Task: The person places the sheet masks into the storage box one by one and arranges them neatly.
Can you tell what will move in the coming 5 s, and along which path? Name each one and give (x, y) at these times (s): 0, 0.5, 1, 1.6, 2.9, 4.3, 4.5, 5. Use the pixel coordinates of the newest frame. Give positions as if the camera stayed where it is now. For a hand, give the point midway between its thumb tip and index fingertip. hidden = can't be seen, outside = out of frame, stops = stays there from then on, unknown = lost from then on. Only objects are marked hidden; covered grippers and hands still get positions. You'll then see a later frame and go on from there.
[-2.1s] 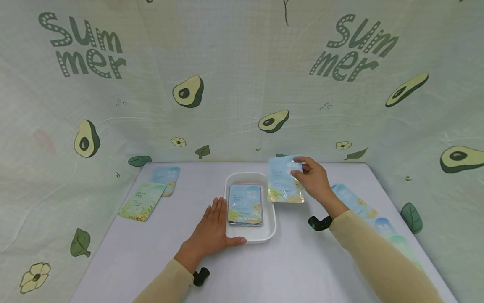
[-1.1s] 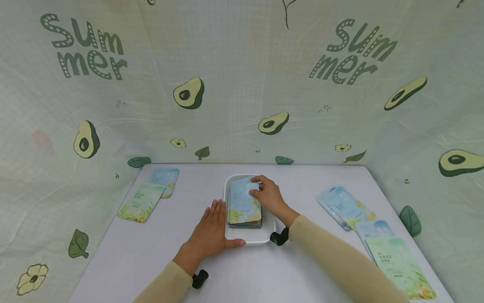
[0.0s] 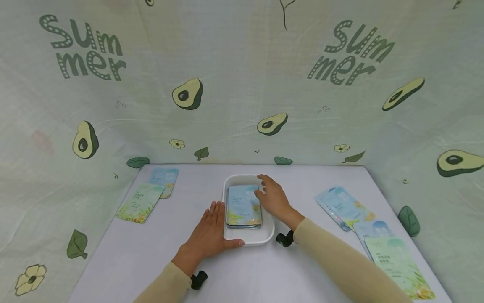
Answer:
blue sheet mask with yellow flowers: (348, 207) (348, 207) (345, 205) (307, 191) (293, 195) (289, 193) (290, 191) (291, 183)
right hand: (258, 185) (302, 196) (336, 218) (300, 201) (298, 190) (297, 184) (297, 182) (302, 175)

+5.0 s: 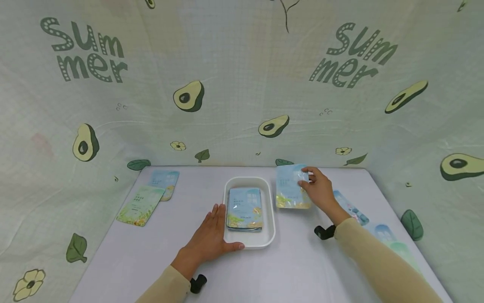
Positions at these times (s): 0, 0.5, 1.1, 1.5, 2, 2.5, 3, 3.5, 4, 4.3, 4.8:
blue sheet mask with yellow flowers: (293, 186) (290, 183) (268, 192) (250, 201) (242, 205) stops
blue sheet mask with pink lotus flowers: (349, 208) (349, 208) (349, 208) (349, 208) (349, 208) (349, 208) (349, 208) (349, 208) (349, 208) (341, 208) (322, 202)
right hand: (304, 177) (302, 174) (278, 182) (258, 190) (250, 194) (252, 196) (255, 192) (280, 190) (326, 208) (343, 222) (315, 217)

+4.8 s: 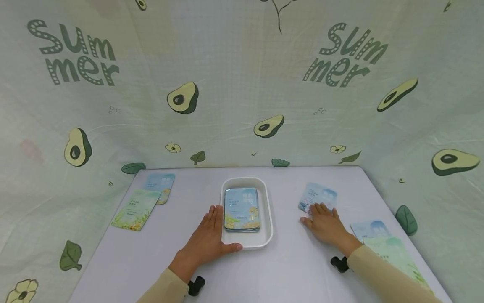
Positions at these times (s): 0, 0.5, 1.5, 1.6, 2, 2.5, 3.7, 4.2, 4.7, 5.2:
blue sheet mask with pink lotus flowers: (318, 201) (298, 201) (298, 201) (298, 201) (298, 200) (298, 199) (300, 194) (291, 188) (276, 183) (253, 195)
right hand: (311, 215) (297, 219) (304, 198) (304, 198) (304, 198) (304, 196) (311, 186) (305, 180) (288, 175) (263, 185)

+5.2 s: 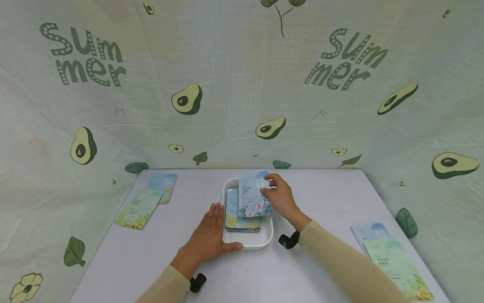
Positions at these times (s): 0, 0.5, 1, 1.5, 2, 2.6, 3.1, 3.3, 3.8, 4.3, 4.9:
blue sheet mask with pink lotus flowers: (254, 195) (243, 201) (243, 205) stops
green floral sheet mask: (396, 268) (396, 268) (396, 268) (396, 268) (396, 268) (393, 266) (380, 244) (369, 229) (342, 207) (339, 205) (318, 202)
blue sheet mask with pink lotus flowers: (372, 233) (372, 233) (372, 233) (372, 233) (372, 233) (370, 231) (358, 217) (346, 205) (327, 188) (335, 195) (335, 195)
right hand: (264, 185) (252, 191) (250, 195) (266, 187) (315, 204) (378, 245) (365, 226) (352, 212) (335, 193) (336, 220) (305, 221)

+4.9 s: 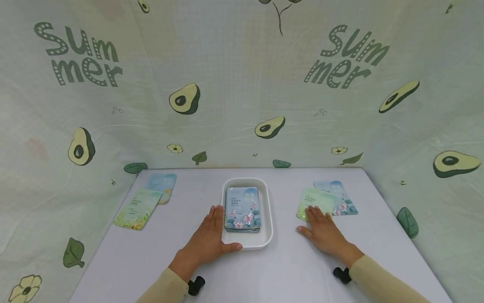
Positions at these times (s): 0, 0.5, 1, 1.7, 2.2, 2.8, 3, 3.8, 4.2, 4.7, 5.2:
green floral sheet mask: (316, 205) (289, 206) (287, 206) (288, 207) (287, 207) (287, 205) (289, 202) (298, 199) (297, 190) (283, 180) (249, 196)
right hand: (305, 221) (284, 224) (291, 199) (292, 202) (291, 203) (292, 200) (296, 196) (308, 190) (307, 180) (293, 171) (257, 185)

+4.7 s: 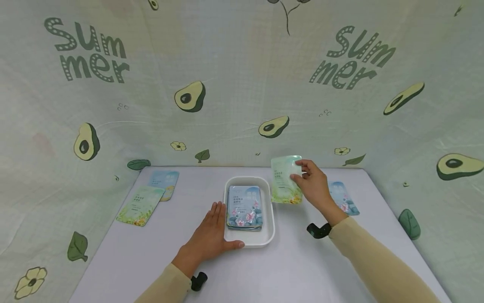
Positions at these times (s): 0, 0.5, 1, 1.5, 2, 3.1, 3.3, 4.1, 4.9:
green floral sheet mask: (287, 179) (252, 195) (246, 201) stops
blue sheet mask with pink lotus flowers: (342, 199) (342, 199) (342, 199) (342, 199) (334, 197) (298, 202) stops
right hand: (296, 170) (260, 184) (253, 196) (278, 187) (339, 206) (301, 202) (303, 200) (303, 202) (306, 196)

